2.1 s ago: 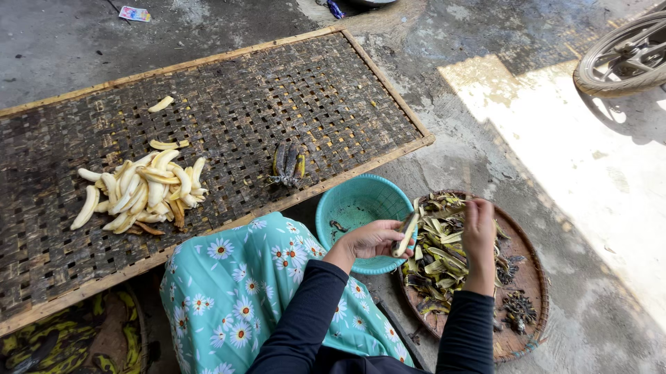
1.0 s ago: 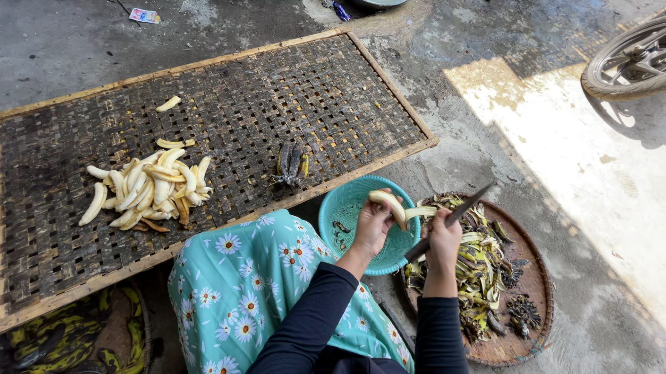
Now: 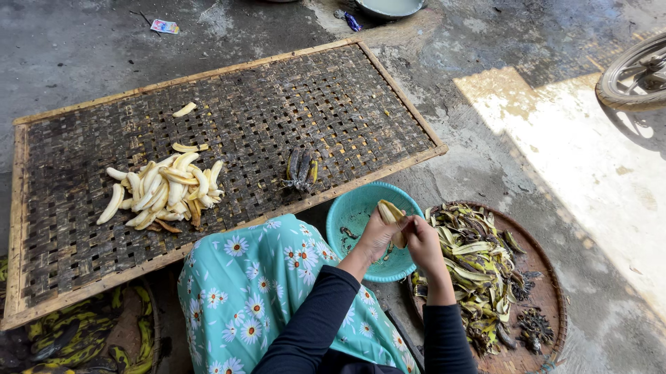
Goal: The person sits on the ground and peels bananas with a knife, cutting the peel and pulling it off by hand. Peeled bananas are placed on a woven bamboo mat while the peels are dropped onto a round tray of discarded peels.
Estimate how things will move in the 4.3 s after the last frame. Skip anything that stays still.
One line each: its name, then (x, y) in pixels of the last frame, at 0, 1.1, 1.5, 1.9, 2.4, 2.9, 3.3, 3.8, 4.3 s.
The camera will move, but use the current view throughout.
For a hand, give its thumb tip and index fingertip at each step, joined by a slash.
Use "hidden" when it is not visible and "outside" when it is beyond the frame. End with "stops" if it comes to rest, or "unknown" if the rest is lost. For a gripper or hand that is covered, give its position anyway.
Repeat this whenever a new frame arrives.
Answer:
kitchen knife: hidden (364, 230) (366, 231) (364, 221) (334, 163) (331, 183) (311, 179) (309, 174) (307, 173)
partly peeled banana: (393, 221) (356, 215) (360, 216) (362, 218) (323, 186) (207, 174) stops
left hand: (401, 218)/(395, 208) (335, 193)/(347, 191) (342, 192)/(354, 193) (348, 197)/(358, 198) (327, 165)/(330, 169) (242, 155)/(215, 142) (312, 185)/(299, 166) (301, 170)/(295, 150) (256, 153)/(235, 162)
right hand: (405, 222)/(404, 225) (372, 251)/(368, 226) (372, 243)/(369, 221) (367, 229)/(364, 208) (343, 178)/(347, 151) (311, 173)/(316, 172) (301, 196)/(308, 181) (306, 184)/(314, 171) (306, 188)/(313, 172)

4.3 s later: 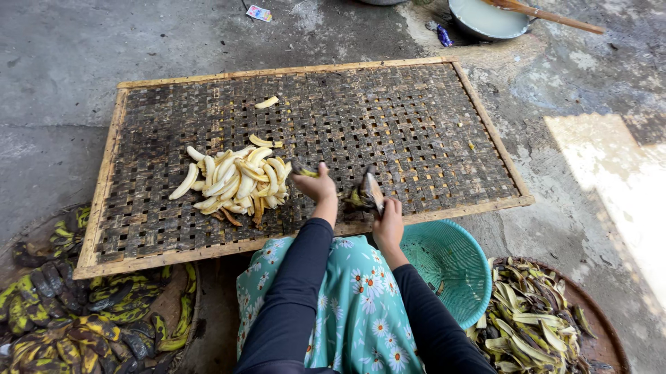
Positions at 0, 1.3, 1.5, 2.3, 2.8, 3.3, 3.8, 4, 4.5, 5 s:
kitchen knife: (375, 194) (489, 261) (504, 261) (500, 266) (567, 316) (499, 271) (527, 282) (503, 276) (499, 283) (514, 271)
bunch of dark bananas: (360, 196) (376, 204) stops
small dark banana: (304, 169) (479, 246) (483, 253) (448, 240) (480, 292) (480, 268) (483, 265) (465, 252) (463, 255) (468, 275)
left hand: (327, 161)/(304, 166) (473, 250)/(484, 240) (479, 254)/(493, 248) (452, 237)/(452, 236) (475, 292)/(489, 288) (468, 263)/(475, 258) (471, 265)/(469, 250) (460, 239)/(464, 235) (467, 248)/(473, 229) (469, 252)/(482, 248)
right hand: (370, 209)/(381, 195) (493, 256)/(495, 247) (520, 263)/(492, 262) (467, 274)/(492, 258) (588, 306)/(586, 304) (471, 266)/(482, 268) (497, 273)/(517, 266) (476, 269)/(477, 266) (475, 284)/(472, 275) (501, 272)/(502, 269)

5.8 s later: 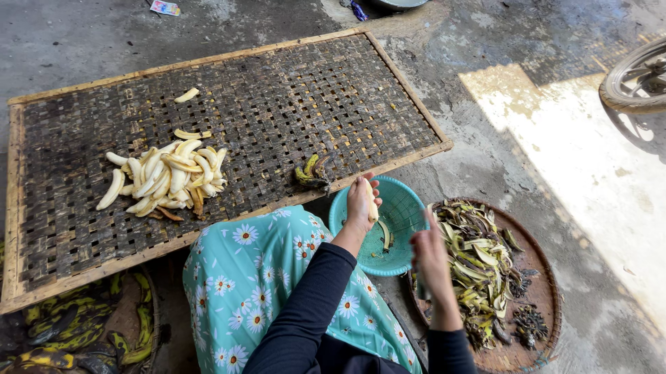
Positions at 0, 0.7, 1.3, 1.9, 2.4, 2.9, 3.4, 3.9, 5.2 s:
kitchen knife: (425, 244) (368, 219) (353, 209) (353, 180) (328, 172) (332, 137) (349, 182) (386, 214) (439, 202)
bunch of dark bananas: (312, 172) (312, 172) (312, 172) (312, 172) (315, 169) (339, 141) (345, 155) stops
small dark banana: (369, 201) (359, 200) (349, 200) (165, 162) hidden hidden hidden hidden hidden
overripe brown banana: hidden hidden hidden hidden hidden (293, 159) (335, 179) (383, 209) (406, 215)
left hand: (359, 175)/(373, 174) (344, 174)/(355, 176) (334, 177)/(345, 174) (181, 143)/(153, 158) (304, 196)/(311, 165) (302, 150)/(299, 157) (331, 149)/(341, 156) (379, 194)/(385, 200) (402, 200)/(411, 199)
right hand: (422, 233)/(430, 211) (375, 233)/(373, 209) (352, 206)/(347, 184) (337, 146)/(345, 160) (317, 179)/(323, 170) (328, 145)/(337, 136) (355, 194)/(365, 157) (393, 227)/(399, 203) (419, 205)/(421, 203)

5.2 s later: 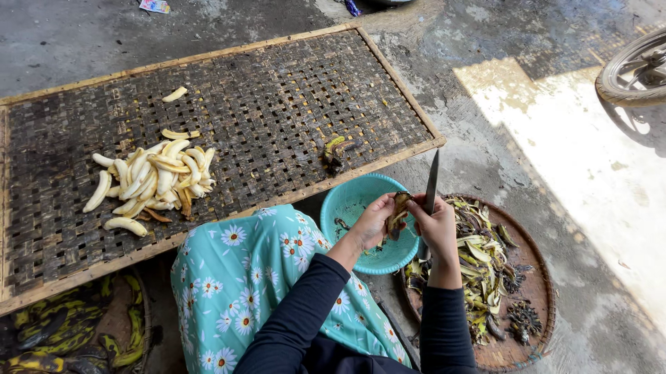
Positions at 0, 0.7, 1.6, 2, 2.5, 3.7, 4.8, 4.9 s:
kitchen knife: (430, 199) (479, 236) (423, 190) (507, 215) (364, 223) (353, 178) (345, 175) (344, 170)
overripe brown banana: (396, 213) (359, 194) (386, 219) (385, 216) (359, 211) (342, 181) (180, 133) (180, 133)
left hand: (393, 198)/(402, 197) (349, 179)/(351, 179) (390, 198)/(395, 194) (388, 200)/(390, 191) (346, 185)/(356, 186) (341, 159)/(348, 163) (303, 149)/(302, 151) (308, 150)/(308, 155)
right hand: (410, 203)/(411, 201) (461, 226)/(462, 222) (429, 200)/(427, 190) (494, 217)/(498, 217) (369, 240)/(368, 217) (353, 188)/(349, 160) (324, 163)/(342, 151) (327, 160)/(339, 150)

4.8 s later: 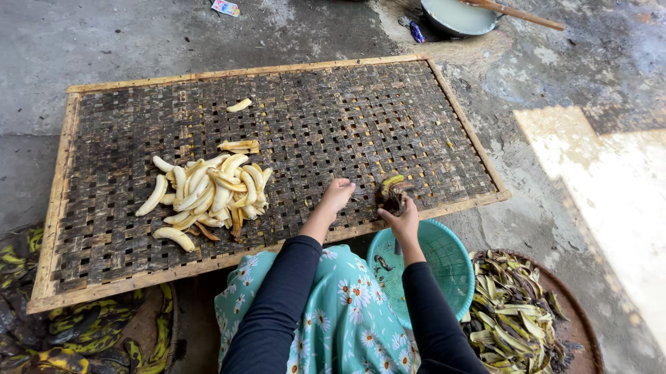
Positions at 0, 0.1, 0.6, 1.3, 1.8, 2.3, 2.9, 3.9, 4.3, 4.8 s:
kitchen knife: (400, 216) (399, 211) (393, 194) (458, 268) (563, 368) (496, 280) (482, 286) (499, 293) (484, 262) (495, 272)
bunch of dark bananas: (392, 194) (393, 193) (374, 189) hidden hidden hidden hidden hidden hidden hidden
dark green-yellow banana: hidden hidden hidden (356, 157) (341, 162) (459, 216) (460, 255) (455, 253) (460, 254) (455, 264)
blackened banana: hidden hidden hidden (349, 140) (329, 167) (347, 171) stops
left hand: (358, 181)/(354, 180) (362, 182)/(360, 186) (363, 163)/(368, 164) (376, 158)/(365, 151) (362, 161)/(345, 166) (458, 226)/(469, 217) (456, 269)/(469, 262) (455, 255)/(456, 236) (454, 250)/(461, 233) (459, 270)/(458, 251)
right hand: (379, 201)/(400, 191) (383, 198)/(397, 188) (375, 193)/(381, 194) (473, 229)/(482, 231) (605, 363)/(584, 367) (496, 262)/(505, 231) (480, 279)/(475, 271) (480, 285)/(485, 272) (467, 267)/(464, 263) (474, 272)/(470, 271)

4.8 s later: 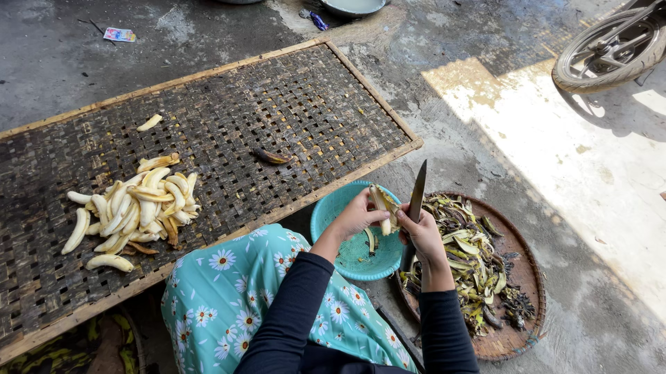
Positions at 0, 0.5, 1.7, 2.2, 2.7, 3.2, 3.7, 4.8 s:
kitchen knife: (415, 206) (485, 218) (331, 210) (327, 204) (313, 191) (288, 139) (286, 164) (400, 200)
dark green-yellow banana: (382, 210) (377, 211) (321, 196) (325, 199) (315, 193) (180, 174) (150, 171) (150, 171)
blackened banana: (271, 157) (271, 157) (271, 157) (271, 157) (271, 157) (271, 157) (269, 150) (371, 194)
left hand: (387, 215)/(384, 199) (377, 219)/(376, 207) (298, 169)/(311, 169) (305, 174)/(318, 178) (300, 168)/(315, 166) (201, 164)/(181, 168) (261, 159)/(247, 156) (381, 206)/(387, 192)
right hand: (398, 212)/(396, 212) (473, 228)/(471, 232) (340, 229)/(335, 206) (333, 217)/(329, 194) (320, 198)/(313, 175) (283, 155)/(294, 137) (266, 160)/(269, 156) (405, 202)/(396, 204)

